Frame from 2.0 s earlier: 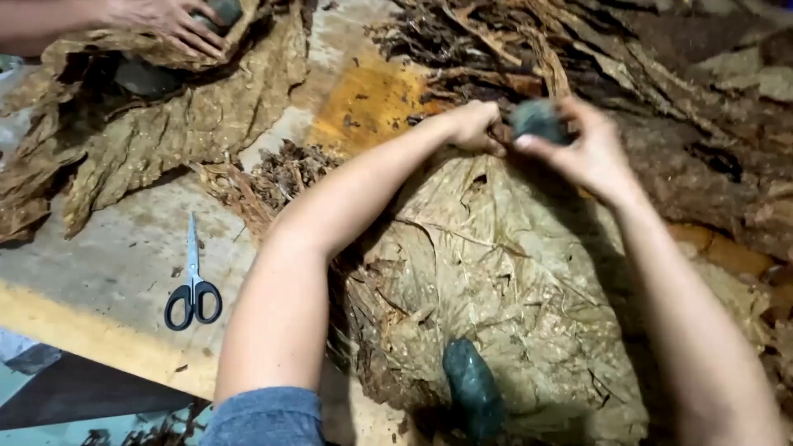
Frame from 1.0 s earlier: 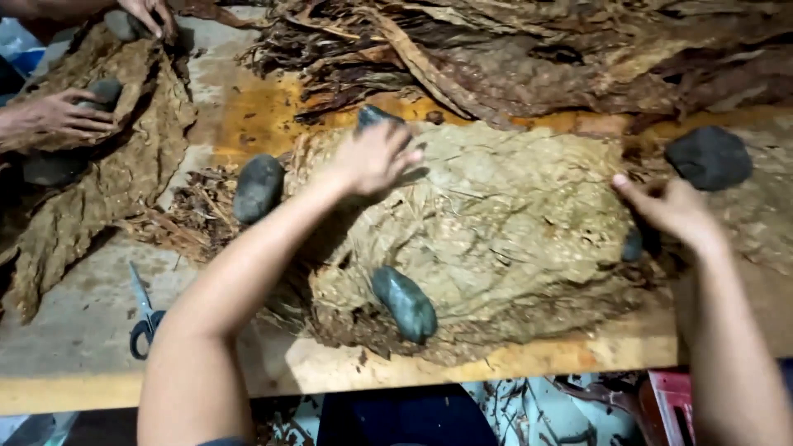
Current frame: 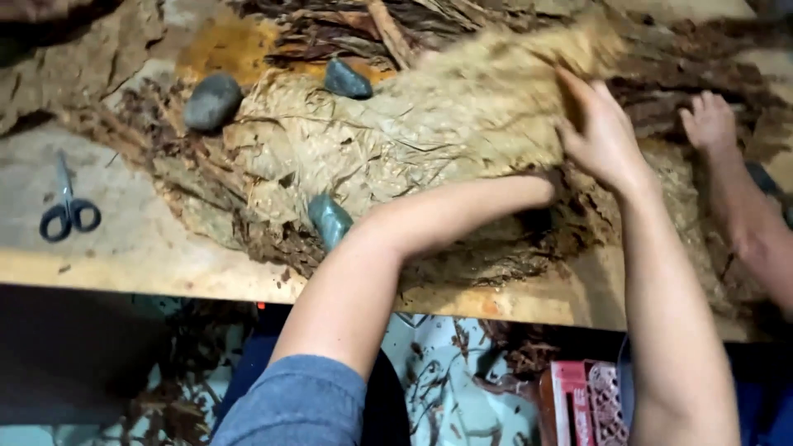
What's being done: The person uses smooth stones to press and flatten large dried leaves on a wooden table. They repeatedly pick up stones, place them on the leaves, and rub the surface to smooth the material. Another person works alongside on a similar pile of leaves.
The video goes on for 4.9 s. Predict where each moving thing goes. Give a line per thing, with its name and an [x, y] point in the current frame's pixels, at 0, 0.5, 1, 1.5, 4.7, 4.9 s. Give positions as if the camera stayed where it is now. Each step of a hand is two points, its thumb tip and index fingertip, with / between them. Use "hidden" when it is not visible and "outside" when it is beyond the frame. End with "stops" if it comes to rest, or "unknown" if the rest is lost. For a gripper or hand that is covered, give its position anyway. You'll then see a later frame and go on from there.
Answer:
flat dark green stone: [535, 221] [551, 259] [526, 163] [539, 156] hidden hidden
broad pale tan leaf: [428, 124] [407, 145] [410, 139] [390, 147] stops
left hand: [580, 236]/[582, 228] [537, 280]/[549, 248] [529, 169]/[535, 146] [538, 162]/[545, 135] [354, 140]/[341, 111] [360, 138]/[342, 122]
right hand: [561, 123]/[560, 64] [533, 190]/[552, 145] [534, 197]/[580, 161] [533, 191]/[546, 174] unknown

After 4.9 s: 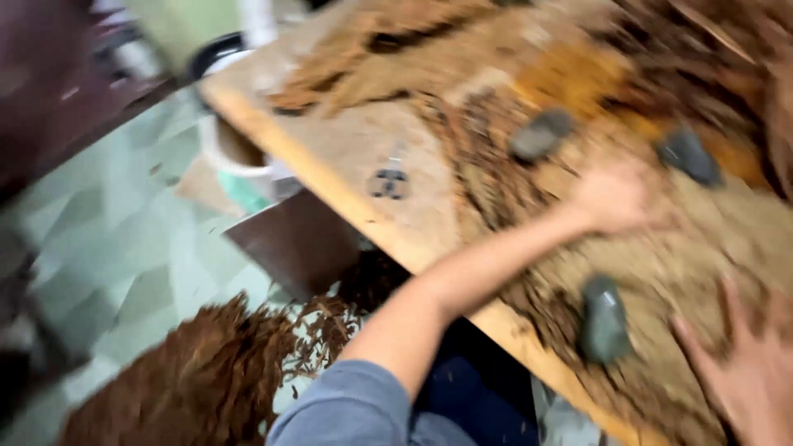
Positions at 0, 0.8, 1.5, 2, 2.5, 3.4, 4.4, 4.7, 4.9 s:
long green stone: [602, 318] [602, 318] [602, 318] [602, 318] [603, 310] outside [669, 331] stops
left hand: [678, 219]/[654, 186] [694, 201]/[677, 170] [679, 202]/[671, 172] [637, 255]/[656, 211] [579, 315]/[608, 282] [641, 371]/[655, 372] [524, 275]/[546, 271] [529, 267]/[552, 259] [535, 256]/[532, 255]

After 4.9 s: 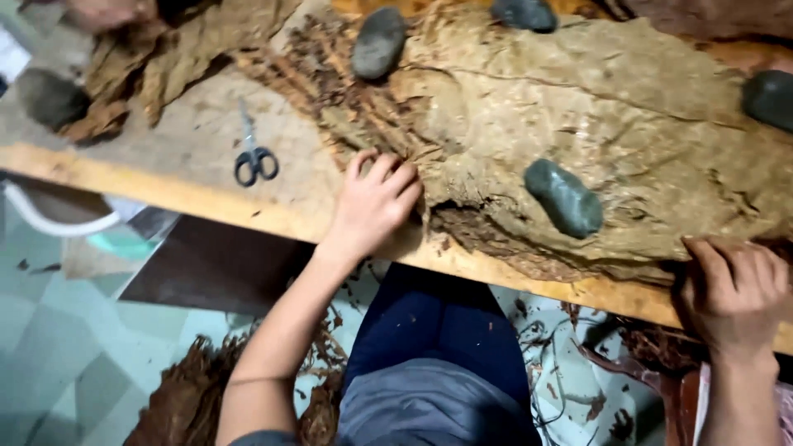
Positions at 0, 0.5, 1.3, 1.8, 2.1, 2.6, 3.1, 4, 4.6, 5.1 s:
long crinkled brown leaf: hidden hidden outside outside outside outside [613, 73] outside [567, 70] [526, 77]
left hand: [416, 188]/[413, 188] [477, 229]/[507, 185] [471, 241]/[491, 197] [464, 230]/[488, 191] [462, 243]/[486, 194] [462, 209]/[472, 197] [591, 146]/[589, 150] [658, 150]/[676, 40] [572, 134]/[578, 116] [508, 116]/[494, 87]
right hand: [699, 253]/[686, 242] [630, 273]/[629, 254] outside outside unknown

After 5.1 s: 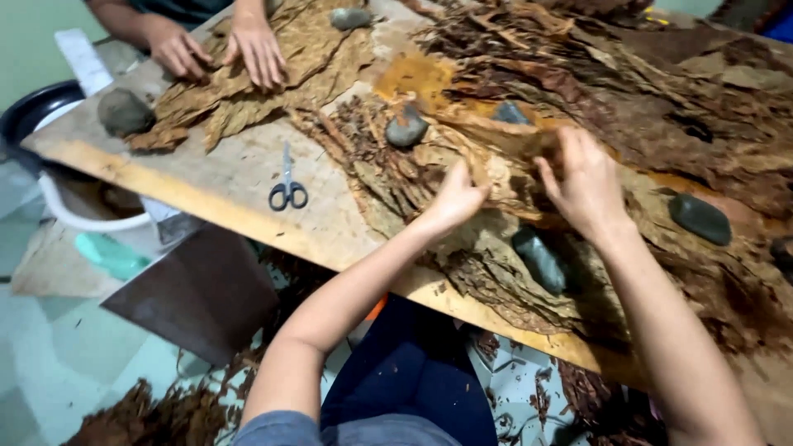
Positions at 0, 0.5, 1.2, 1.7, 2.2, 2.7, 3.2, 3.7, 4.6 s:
oval gray stone: [405, 128] [405, 128] [405, 128] [405, 128] [425, 116] [352, 114] [404, 75] [418, 77] [402, 134]
long crinkled brown leaf: [514, 155] [566, 198] [577, 191] [572, 202] [553, 176] [551, 179] [551, 181] [548, 179] [558, 200]
left hand: [498, 181]/[490, 161] [474, 206]/[471, 205] [479, 122]/[498, 99] [446, 99]/[440, 80] [431, 138]/[410, 110] [339, 104]/[340, 120] [400, 69]/[389, 69] [429, 80]/[401, 60] [507, 205]/[516, 182]
right hand: [534, 165]/[546, 133] [478, 187]/[472, 142] [475, 144]/[466, 136] [447, 168]/[451, 137] [435, 148]/[460, 76] [419, 144]/[424, 109] [415, 142]/[415, 113] [396, 156]/[407, 119] [554, 163]/[554, 159]

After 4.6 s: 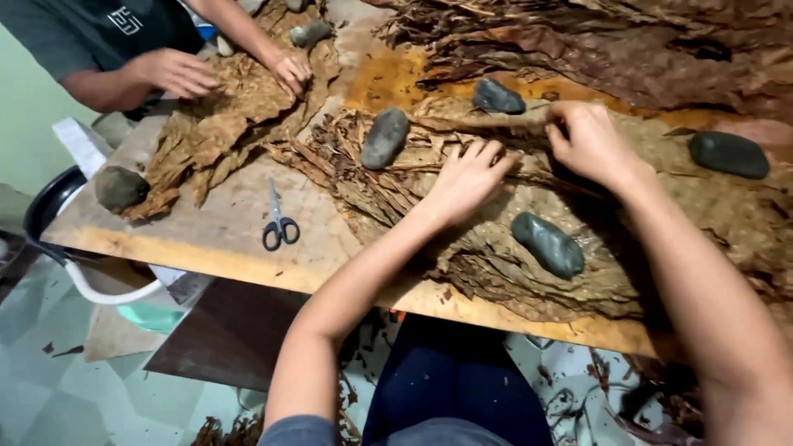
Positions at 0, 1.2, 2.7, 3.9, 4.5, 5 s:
angular blue-gray stone: [498, 97] hidden [537, 109] [525, 117] stops
long green stone: [546, 244] [546, 244] [546, 244] [546, 244] [553, 260] [560, 306]
left hand: [505, 185]/[508, 159] [522, 73]/[517, 74] [524, 110]/[547, 90] [512, 218]/[523, 213] [548, 233]/[548, 225] [532, 262]/[533, 256]
right hand: [544, 129]/[545, 124] [519, 148]/[518, 103] [559, 105]/[562, 114] [615, 234]/[598, 226] [558, 273]/[578, 271] [539, 325]/[550, 292]

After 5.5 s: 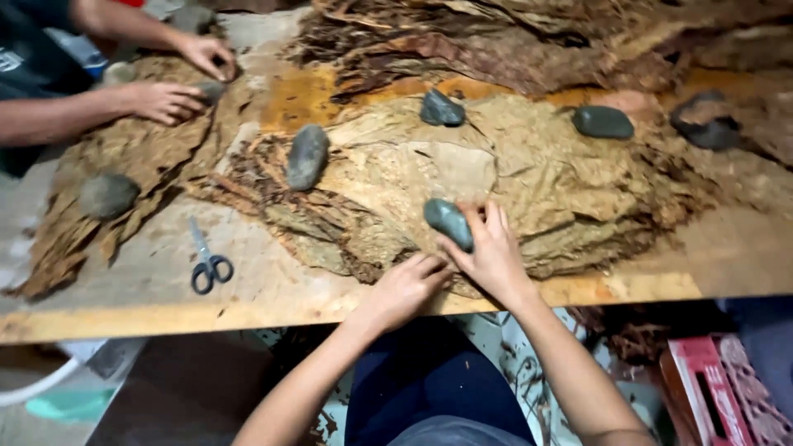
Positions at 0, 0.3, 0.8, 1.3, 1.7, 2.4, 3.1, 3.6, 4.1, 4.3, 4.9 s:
flat dark green stone: [602, 121] [602, 121] [602, 121] [632, 130] [643, 132] [622, 179] [600, 165] stops
long crinkled brown leaf: [471, 167] [471, 167] [471, 167] [515, 171] [533, 192] [465, 164] [446, 165] stops
left hand: [448, 285]/[450, 277] [461, 242]/[465, 241] [588, 118]/[590, 109] [631, 144]/[621, 121] [639, 156]/[660, 108] [615, 166]/[622, 119] [413, 148]/[402, 126] [411, 158]/[405, 130] [408, 249]/[414, 214] [405, 252]/[414, 231] [500, 248]/[498, 246]
right hand: [441, 243]/[458, 209] [596, 183]/[640, 181] [637, 171]/[646, 176] [667, 180]/[678, 178] [674, 169]/[680, 168] [672, 165]/[671, 159] [489, 164]/[494, 136] [495, 166]/[501, 137] [498, 228]/[519, 179] [512, 278]/[521, 236] [513, 251]/[509, 229]

